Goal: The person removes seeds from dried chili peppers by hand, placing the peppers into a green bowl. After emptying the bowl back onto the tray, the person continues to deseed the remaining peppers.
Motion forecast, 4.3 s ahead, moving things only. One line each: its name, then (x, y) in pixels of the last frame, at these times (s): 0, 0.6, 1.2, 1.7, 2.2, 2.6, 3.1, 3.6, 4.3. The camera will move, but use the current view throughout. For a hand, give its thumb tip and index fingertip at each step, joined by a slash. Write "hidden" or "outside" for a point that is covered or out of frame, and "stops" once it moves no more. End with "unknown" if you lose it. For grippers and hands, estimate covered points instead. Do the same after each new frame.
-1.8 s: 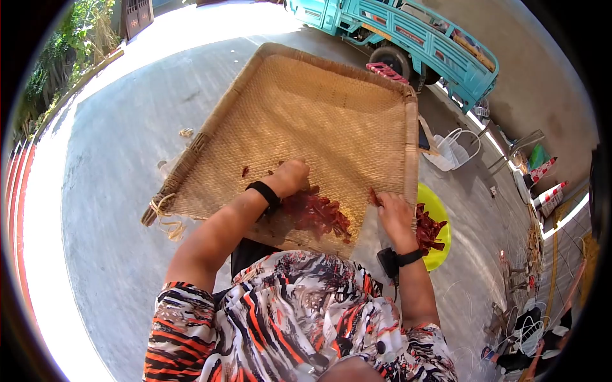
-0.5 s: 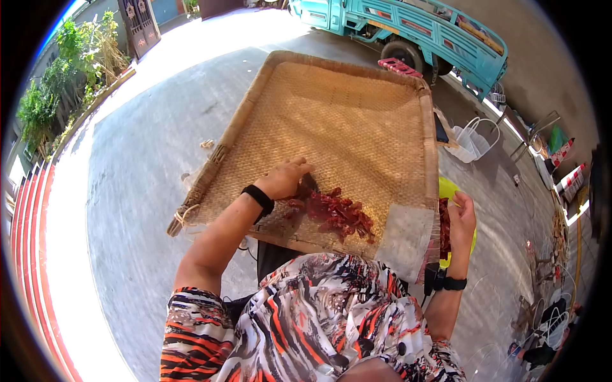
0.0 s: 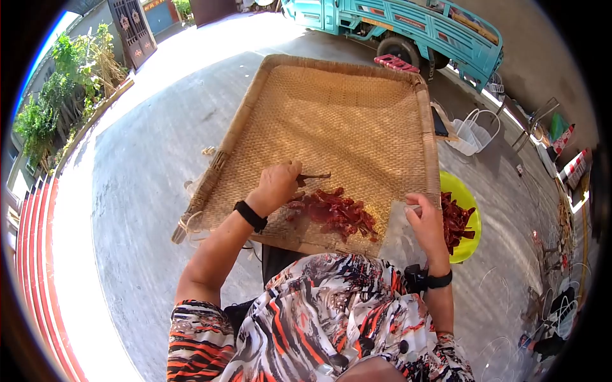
small bunch of dried chili pieces: (337, 212) (337, 212) (348, 213) (344, 210) (357, 214) (358, 218) (366, 227) (363, 216) (356, 217)
dried red chili piece: (308, 178) (416, 197) hidden hidden hidden hidden hidden hidden hidden
dried red chili piece: hidden hidden hidden hidden (371, 193) (465, 194) hidden hidden hidden
dried red chili piece: hidden hidden hidden hidden hidden hidden (365, 209) (458, 192) hidden
dried red chili piece: hidden hidden hidden hidden hidden hidden hidden (351, 194) (453, 184)
left hand: (294, 181)/(295, 172) (337, 202)/(341, 184) (304, 212)/(315, 195) (317, 191)/(319, 190) (336, 195)/(338, 189) (338, 209)/(346, 202) (350, 215)/(351, 209) (347, 193)/(349, 183) (351, 205)/(353, 196)
right hand: (406, 211)/(409, 195) (410, 197)/(411, 190) (377, 206)/(377, 190) (350, 192)/(347, 188) (366, 194)/(366, 190) (456, 194)/(463, 185) (369, 216)/(367, 203) (454, 190)/(468, 181) (448, 198)/(442, 194)

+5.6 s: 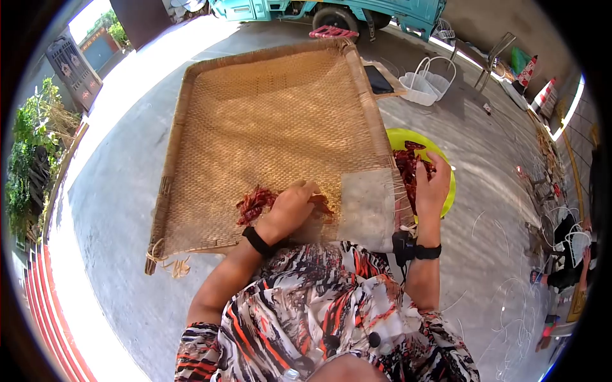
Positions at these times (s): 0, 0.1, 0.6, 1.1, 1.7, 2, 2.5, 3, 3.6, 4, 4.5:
dried red chili piece: (318, 200) (320, 196) (337, 197) (426, 169) hidden hidden hidden hidden hidden hidden hidden
dried red chili piece: hidden hidden hidden (308, 183) (337, 190) (402, 164) hidden hidden hidden hidden hidden
dried red chili piece: hidden hidden hidden hidden hidden hidden (308, 211) (396, 160) hidden hidden hidden
dried red chili piece: hidden hidden hidden hidden hidden hidden hidden (291, 202) (369, 163) hidden hidden
dried red chili piece: hidden hidden hidden hidden hidden hidden hidden hidden (293, 200) (304, 198) (388, 162)
left hand: (310, 202)/(314, 190) (313, 200)/(316, 188) (321, 203)/(320, 197) (307, 183)/(305, 178) (319, 200)/(318, 187) (289, 221)/(290, 206) (280, 211)/(283, 200) (273, 212)/(274, 203) (292, 208)/(297, 204) (306, 209)/(311, 201) (289, 216)/(291, 201)
right hand: (418, 165)/(428, 153) (399, 173)/(404, 162) (339, 204)/(336, 190) (418, 168)/(429, 148) (339, 188)/(337, 181) (398, 169)/(404, 156) (315, 220)/(312, 207) (391, 164)/(396, 148) (381, 166)/(380, 160) (326, 205)/(324, 183) (396, 161)/(395, 152)

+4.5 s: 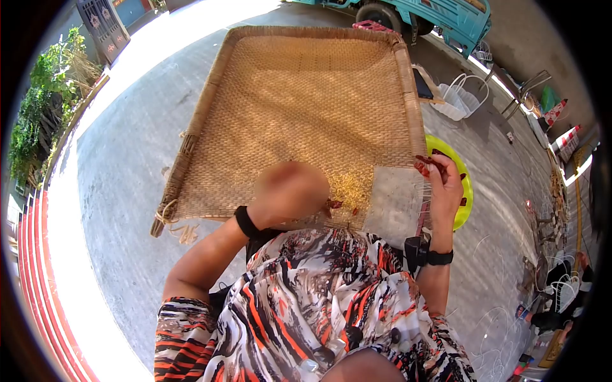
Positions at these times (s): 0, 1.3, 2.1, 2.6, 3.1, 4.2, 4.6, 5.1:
dried red chili piece: hidden (336, 204) (340, 204) (331, 180) (408, 156) hidden hidden hidden
dried red chili piece: hidden hidden hidden hidden hidden (341, 190) (360, 185) hidden
left hand: (316, 199)/(321, 185) (298, 177)/(298, 160) (311, 172)/(316, 163) (325, 162)/(329, 154) (314, 151)/(325, 155) (343, 199)/(352, 199) (337, 196)/(351, 192) (326, 170)/(329, 146)
right hand: (433, 167)/(433, 158) (430, 173)/(434, 165) (343, 208)/(342, 200) (332, 191)/(332, 174) (407, 165)/(409, 157) (340, 191)/(339, 185) (366, 179)/(367, 174) (408, 169)/(412, 158)

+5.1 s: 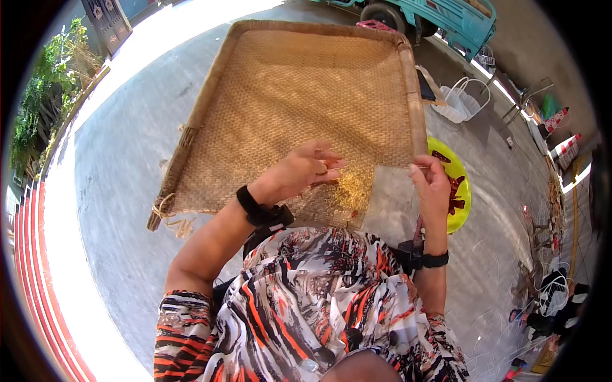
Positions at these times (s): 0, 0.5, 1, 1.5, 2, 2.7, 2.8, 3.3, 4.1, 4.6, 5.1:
small bunch of dried chili pieces: (311, 176) (311, 176) (311, 176) (313, 172) (297, 170) (342, 164) (343, 165) (327, 166) (382, 175) hidden hidden
dried red chili piece: (325, 165) (378, 163) hidden hidden hidden hidden hidden hidden hidden hidden hidden
left hand: (328, 168)/(331, 144) (333, 172)/(336, 146) (275, 187)/(277, 179) (305, 184)/(308, 168) (301, 177)/(303, 176) (342, 171)/(347, 166) (340, 171)/(346, 168) (325, 159)/(335, 169) (347, 182)/(352, 183) (300, 150)/(305, 146) (292, 171)/(292, 160)
right hand: (410, 170)/(415, 159) (382, 167)/(381, 161) (378, 189)/(378, 170) (320, 184)/(319, 167) (357, 173)/(355, 166) (341, 171)/(338, 156) (343, 172)/(338, 160) (397, 160)/(394, 152) (374, 172)/(371, 166) (378, 207)/(376, 196) (358, 214)/(357, 208)

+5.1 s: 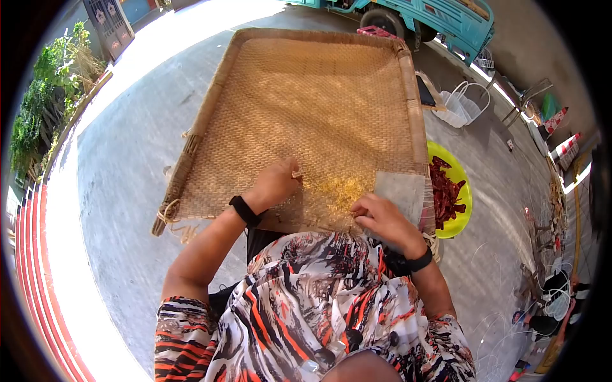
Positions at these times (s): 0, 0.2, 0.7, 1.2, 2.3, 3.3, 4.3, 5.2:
lime green plastic bowl: (448, 189) (448, 189) (448, 189) (448, 189) (447, 189) (408, 84) (488, 69) (446, 194)
large heap of dried red chilies: (447, 193) (447, 193) (447, 193) (447, 193) (447, 193) (403, 99) (315, 143) (315, 143)
left hand: (295, 178)/(295, 167) (294, 183)/(293, 176) (345, 194)/(343, 191) (353, 201)/(355, 178) (314, 218)/(318, 197) (314, 218)/(320, 197) (315, 212)/(316, 197) (310, 182)/(310, 181)
right hand: (359, 219)/(358, 214) (360, 219)/(358, 213) (356, 193)/(354, 180) (358, 199)/(354, 193) (440, 226)/(439, 220) (450, 151)/(459, 136) (499, 156)/(512, 147) (451, 233)/(448, 234)

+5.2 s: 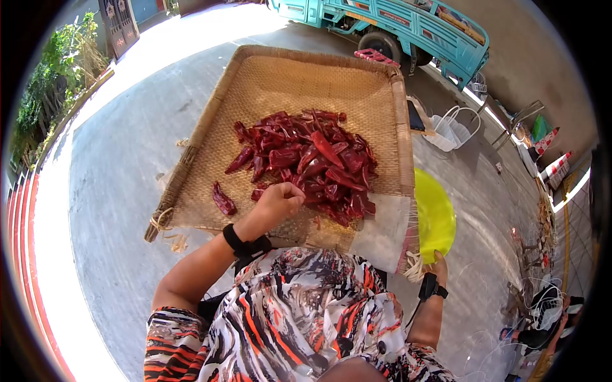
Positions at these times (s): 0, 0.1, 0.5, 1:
dried red chili pepper: hidden hidden (359, 223) (430, 205)
left hand: (302, 200)/(302, 199) (304, 211)/(304, 209) (340, 238)/(344, 233) (277, 164)/(270, 146)
right hand: (436, 253)/(434, 254) (457, 252)/(459, 253) (371, 228)/(366, 219) (427, 215)/(438, 201)

